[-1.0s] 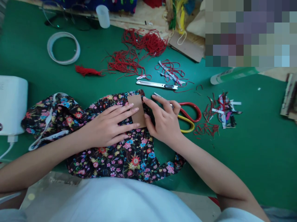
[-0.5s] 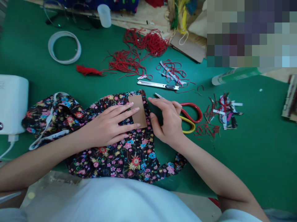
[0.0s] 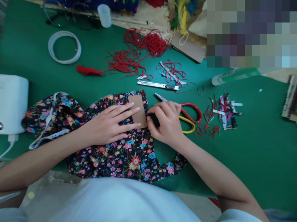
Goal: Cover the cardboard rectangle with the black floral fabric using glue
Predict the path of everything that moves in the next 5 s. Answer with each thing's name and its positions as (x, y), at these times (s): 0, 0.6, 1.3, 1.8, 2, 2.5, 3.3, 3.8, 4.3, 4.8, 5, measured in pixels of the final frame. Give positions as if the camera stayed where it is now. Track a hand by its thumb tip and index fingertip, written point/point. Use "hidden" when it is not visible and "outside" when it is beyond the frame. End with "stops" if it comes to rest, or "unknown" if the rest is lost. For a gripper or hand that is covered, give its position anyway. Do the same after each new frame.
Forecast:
left hand: (127, 134)/(139, 124) (127, 130)/(136, 120) (125, 127)/(131, 121) (125, 127)/(132, 122) (125, 126)/(135, 119) stops
right hand: (149, 116)/(149, 114) (145, 118)/(148, 116) (145, 118)/(147, 115) (145, 118)/(146, 113) (145, 118)/(146, 112) (145, 119)/(140, 109) (136, 127)/(141, 108) (137, 126)/(141, 108) (136, 126)/(141, 107) (137, 127)/(141, 105) (140, 123)/(145, 106)

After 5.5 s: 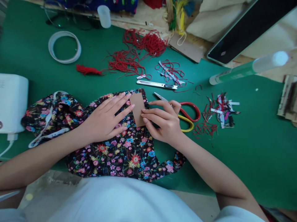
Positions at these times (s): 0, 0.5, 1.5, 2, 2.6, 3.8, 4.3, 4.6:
scissors with red and yellow handles: (181, 112) (181, 112) (181, 112) (181, 112) (181, 112) (174, 108) (172, 112) (171, 112)
black floral fabric: (109, 146) (109, 147) (108, 147) (109, 144) (109, 145) (106, 149) (104, 136) (105, 135)
left hand: (125, 125)/(134, 106) (126, 131)/(138, 121) (124, 134)/(138, 122) (124, 126)/(136, 109) (124, 130)/(135, 111) (129, 134)/(140, 119) (145, 130)/(142, 117) (145, 134)/(143, 116)
right hand: (143, 118)/(141, 117) (144, 116)/(142, 118) (144, 116)/(144, 118) (144, 116)/(144, 118) (144, 116)/(144, 117) (184, 116)/(179, 110) (183, 117)/(176, 111) (183, 119)/(176, 113)

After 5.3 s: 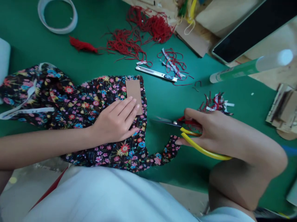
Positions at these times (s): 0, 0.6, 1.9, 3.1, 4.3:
scissors with red and yellow handles: (182, 126) (176, 126) (175, 123) (175, 121) (172, 123)
right hand: (174, 136)/(190, 127) (168, 133)/(184, 128) (167, 129)/(184, 126) (179, 122)/(187, 120) (167, 132)/(177, 121)

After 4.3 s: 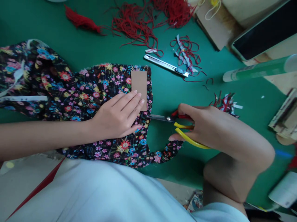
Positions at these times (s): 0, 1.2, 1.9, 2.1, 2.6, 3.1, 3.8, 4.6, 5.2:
right hand: (171, 131)/(182, 120) (165, 131)/(184, 124) (172, 126)/(185, 121) (176, 125)/(185, 118) (177, 123)/(186, 118) (168, 132)/(184, 120) (165, 132)/(185, 120) (163, 131)/(185, 122) (163, 130)/(184, 119)

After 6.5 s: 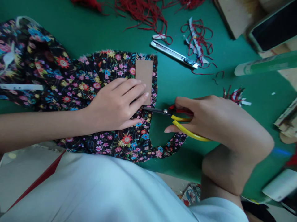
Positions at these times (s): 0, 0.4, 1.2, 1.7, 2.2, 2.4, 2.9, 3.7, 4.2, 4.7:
left hand: (139, 116)/(148, 97) (139, 118)/(148, 94) (141, 117)/(146, 94) (136, 102)/(147, 95) (135, 102)/(148, 95) (135, 101)/(147, 95) (138, 103)/(147, 93) (139, 112)/(148, 94) stops
right hand: (163, 128)/(182, 113) (165, 125)/(186, 116) (165, 119)/(186, 117) (165, 120)/(185, 118) (166, 122)/(184, 118) (165, 122)/(184, 118) (165, 123)/(182, 118) (162, 120)/(184, 118) (163, 122)/(182, 115) (163, 126)/(183, 115)

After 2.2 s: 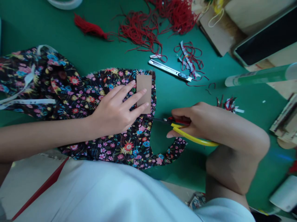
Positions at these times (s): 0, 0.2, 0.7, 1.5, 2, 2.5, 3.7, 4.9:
scissors with red and yellow handles: (174, 123) (173, 123) (173, 123) (173, 121) (172, 121) (172, 122) (172, 122) (169, 131)
left hand: (136, 112)/(147, 105) (136, 111)/(147, 105) (138, 113)/(147, 104) (140, 121)/(147, 105) stops
right hand: (165, 131)/(182, 126) (164, 130)/(181, 127) (164, 131)/(180, 127) (162, 129)/(181, 126) (162, 131)/(180, 123) (162, 134)/(181, 123) (163, 133)/(179, 120) (163, 136)/(179, 129)

